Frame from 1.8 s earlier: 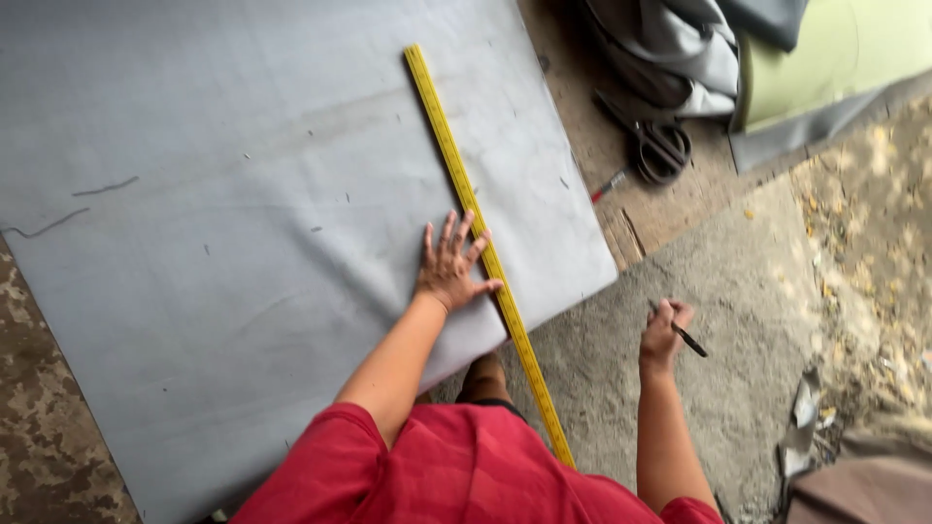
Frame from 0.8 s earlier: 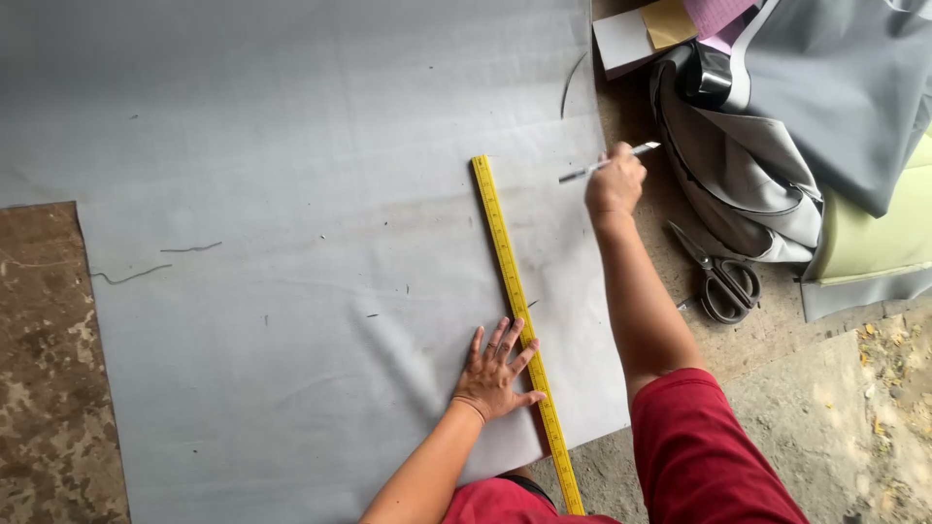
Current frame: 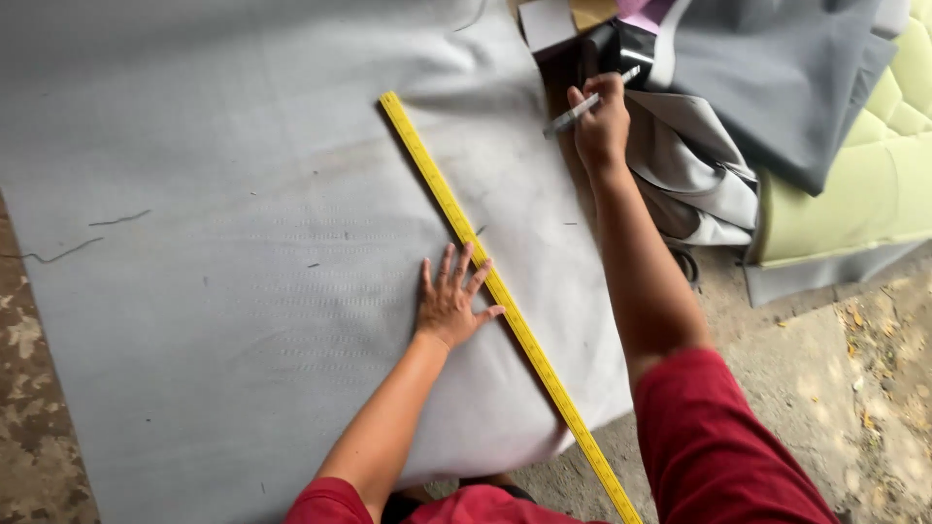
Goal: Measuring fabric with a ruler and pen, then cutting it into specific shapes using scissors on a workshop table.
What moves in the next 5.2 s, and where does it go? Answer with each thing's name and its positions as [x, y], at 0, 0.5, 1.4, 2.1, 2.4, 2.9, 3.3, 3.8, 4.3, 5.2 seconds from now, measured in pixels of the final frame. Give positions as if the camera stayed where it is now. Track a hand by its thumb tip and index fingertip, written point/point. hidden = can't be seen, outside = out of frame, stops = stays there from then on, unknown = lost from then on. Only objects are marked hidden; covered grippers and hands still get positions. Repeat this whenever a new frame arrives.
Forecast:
long yellow ruler: [507, 309] [546, 283] [544, 274] [546, 266] [552, 285] [373, 335] [358, 300] [363, 329] [362, 305] [223, 401]
black and silver pen: [590, 103] [615, 485] [646, 284] [577, 249] [671, 470] outside outside [424, 347] [353, 234] outside
roll of grey fabric: [306, 218] [335, 249] [309, 256] stops
left hand: [504, 310]/[490, 257] [562, 311]/[548, 255] [560, 309]/[535, 241] [562, 304]/[539, 242] [564, 305]/[540, 242] [392, 378]/[364, 308] [381, 355]/[357, 285] [374, 361]/[357, 293] [381, 352]/[357, 289] [245, 439]/[207, 378]
right hand: [572, 92]/[587, 90] [590, 466]/[610, 474] [618, 268]/[620, 266] [568, 239]/[566, 252] [658, 440]/[645, 426] outside [426, 516]/[428, 511] [414, 340]/[412, 325] [334, 220]/[339, 225] outside

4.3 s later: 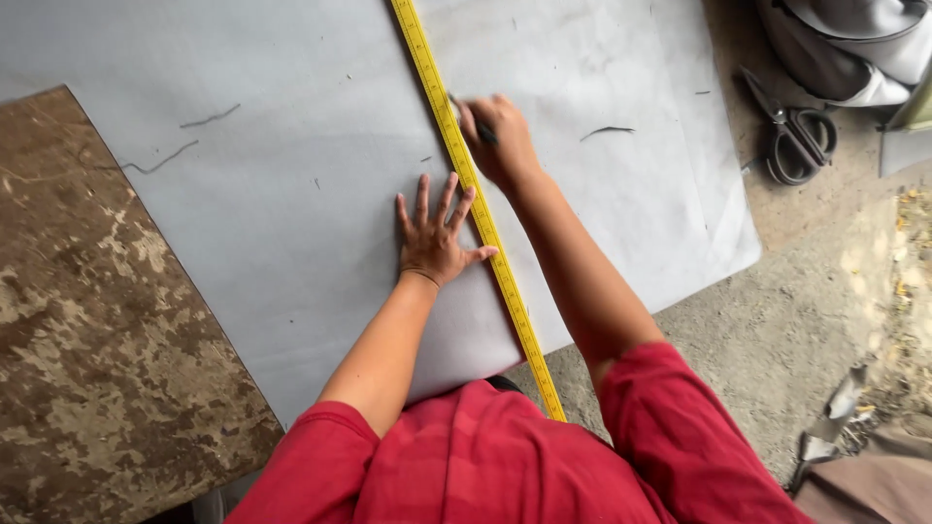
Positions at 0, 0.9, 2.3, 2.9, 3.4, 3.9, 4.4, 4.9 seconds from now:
long yellow ruler: [476, 204] [355, 309] [353, 289] [341, 287] [346, 296] [369, 317] [358, 284] [579, 246]
black and silver pen: [475, 122] [515, 467] [482, 381] [296, 123] [424, 427] [382, 307] [463, 482] [612, 485]
left hand: [499, 251]/[472, 187] [383, 342]/[337, 288] [362, 310]/[338, 245] [357, 308]/[322, 252] [360, 311]/[329, 254] [366, 307]/[342, 245] [362, 313]/[340, 243] [501, 296]/[485, 264]
right hand: [457, 106]/[454, 113] [496, 453]/[492, 465] [474, 370]/[477, 354] [271, 115]/[281, 124] [416, 418]/[430, 437] [366, 297]/[375, 307] [447, 458]/[445, 481] [578, 453]/[586, 459]

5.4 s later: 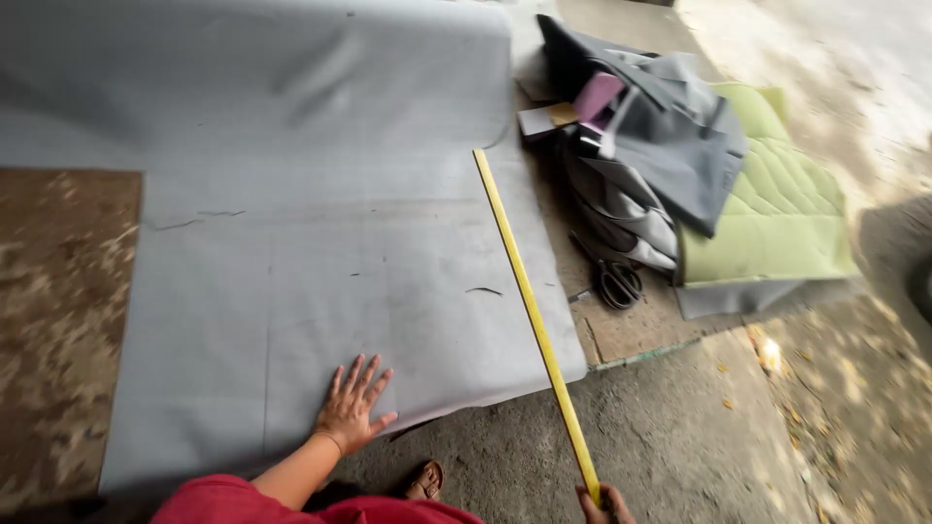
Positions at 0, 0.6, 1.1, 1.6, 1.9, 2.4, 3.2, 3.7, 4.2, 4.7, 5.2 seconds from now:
long yellow ruler: [537, 325] [359, 333] [350, 273] [312, 268] [344, 223] [335, 195] [316, 190] [345, 189] [313, 191] [326, 185] [327, 184]
black and silver pen: [604, 499] [450, 329] [481, 256] [499, 236] [498, 218] [498, 194] [497, 193] [498, 195] [501, 198] [452, 173] [184, 166]
left hand: [398, 414]/[393, 366] [392, 438]/[389, 387] [251, 287]/[194, 272] [248, 275]/[188, 256] [233, 235]/[181, 232] [222, 200]/[160, 185] [225, 190]/[164, 177] [238, 191]/[171, 182] [233, 193]/[171, 183] [231, 197]/[169, 176] [229, 204]/[172, 179]
right hand: [577, 483]/[587, 488] [436, 337]/[440, 338] [460, 257]/[472, 239] [468, 248]/[487, 239] [469, 227]/[488, 217] [471, 203]/[489, 190] [471, 199]/[487, 191] [475, 197]/[490, 192] [478, 202]/[490, 195] [447, 166]/[445, 163] [169, 158]/[171, 169]

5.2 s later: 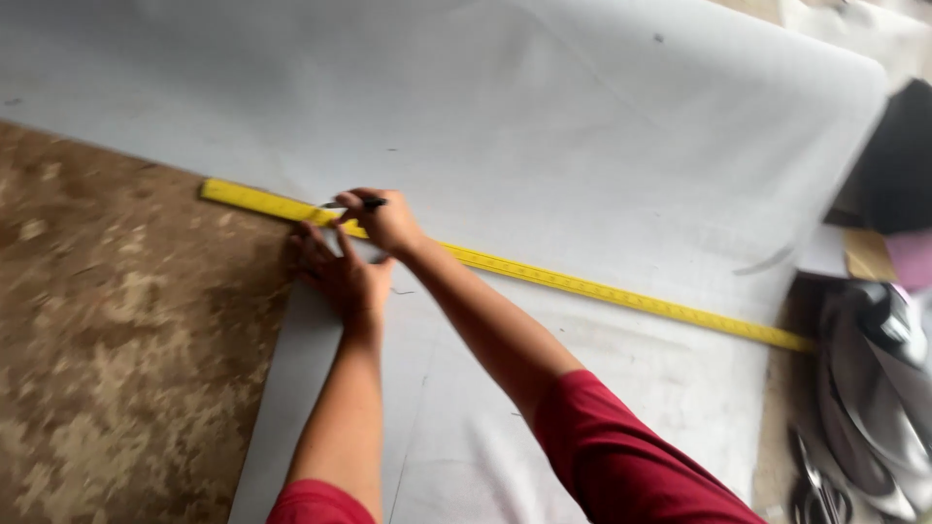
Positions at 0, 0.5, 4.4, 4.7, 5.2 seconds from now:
long yellow ruler: [517, 271] [472, 259] outside stops
black and silver pen: [354, 204] [671, 304] hidden hidden hidden
large dark-handled scissors: [813, 488] [813, 488] [733, 461] [743, 462] [751, 489]
roll of grey fabric: [510, 211] [510, 211] [763, 339] [640, 439] [539, 403]
left hand: [389, 253]/[336, 222] [399, 243]/[330, 220] outside/[630, 500] outside outside
right hand: [339, 195]/[337, 202] [658, 291]/[643, 295] [797, 508]/[815, 490] [792, 516]/[799, 495] outside/[769, 520]

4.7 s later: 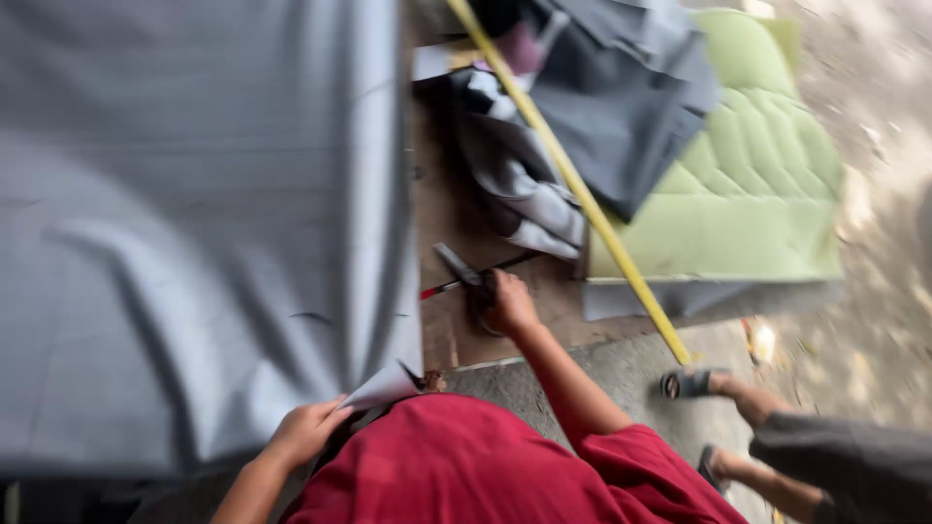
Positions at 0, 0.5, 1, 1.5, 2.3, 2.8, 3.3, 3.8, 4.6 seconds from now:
large dark-handled scissors: [473, 284] [485, 316] [455, 320] [444, 270] [418, 287] [369, 289] [338, 289] [287, 287] [232, 285]
roll of grey fabric: [204, 218] [161, 225] [180, 228] [196, 214] [235, 212] [191, 216] [179, 196] [185, 167] [167, 140]
left hand: [349, 412]/[349, 399] [335, 462]/[334, 478] [326, 464]/[325, 448] [417, 288]/[391, 285] [398, 316]/[401, 318] [378, 327]/[384, 313] [367, 341]/[370, 340] [354, 364]/[355, 364] [289, 419]/[293, 392]
right hand: [482, 298]/[487, 280] [479, 336]/[480, 315] [435, 321]/[443, 322] [428, 284]/[440, 285] [399, 302]/[411, 295] [351, 308]/[370, 297] [311, 307]/[339, 299] [246, 308]/[284, 293] [192, 305]/[244, 298]

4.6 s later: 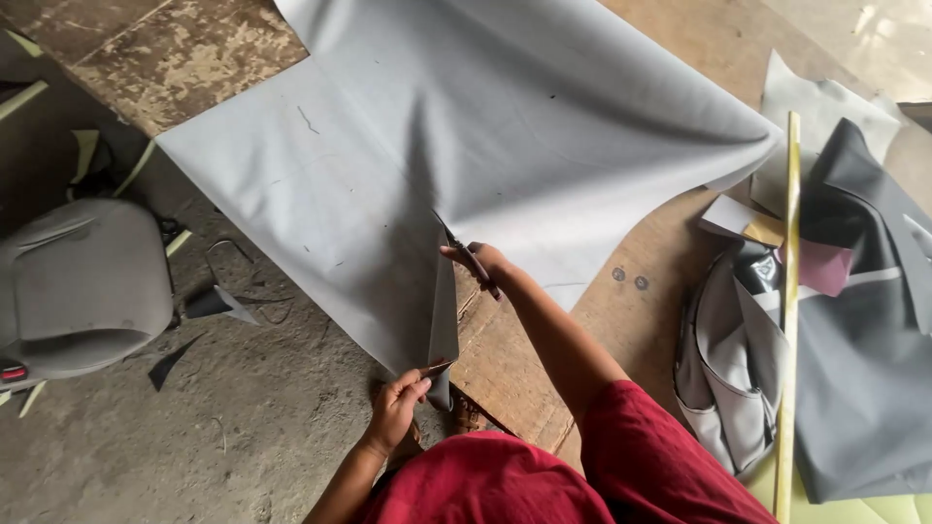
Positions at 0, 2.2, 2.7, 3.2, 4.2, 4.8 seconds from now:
large dark-handled scissors: [467, 255] [323, 91] [308, 91] [428, 161] [690, 316] [612, 292]
roll of grey fabric: [510, 131] [496, 73] [496, 73] [496, 73] [496, 73] [525, 69]
cut piece of grey fabric: hidden hidden hidden hidden [497, 237] [538, 205]
right hand: [440, 248]/[461, 267] [283, 82]/[318, 104] [279, 79]/[296, 89] [312, 256]/[310, 250] [666, 316]/[689, 320] [596, 292]/[625, 287]

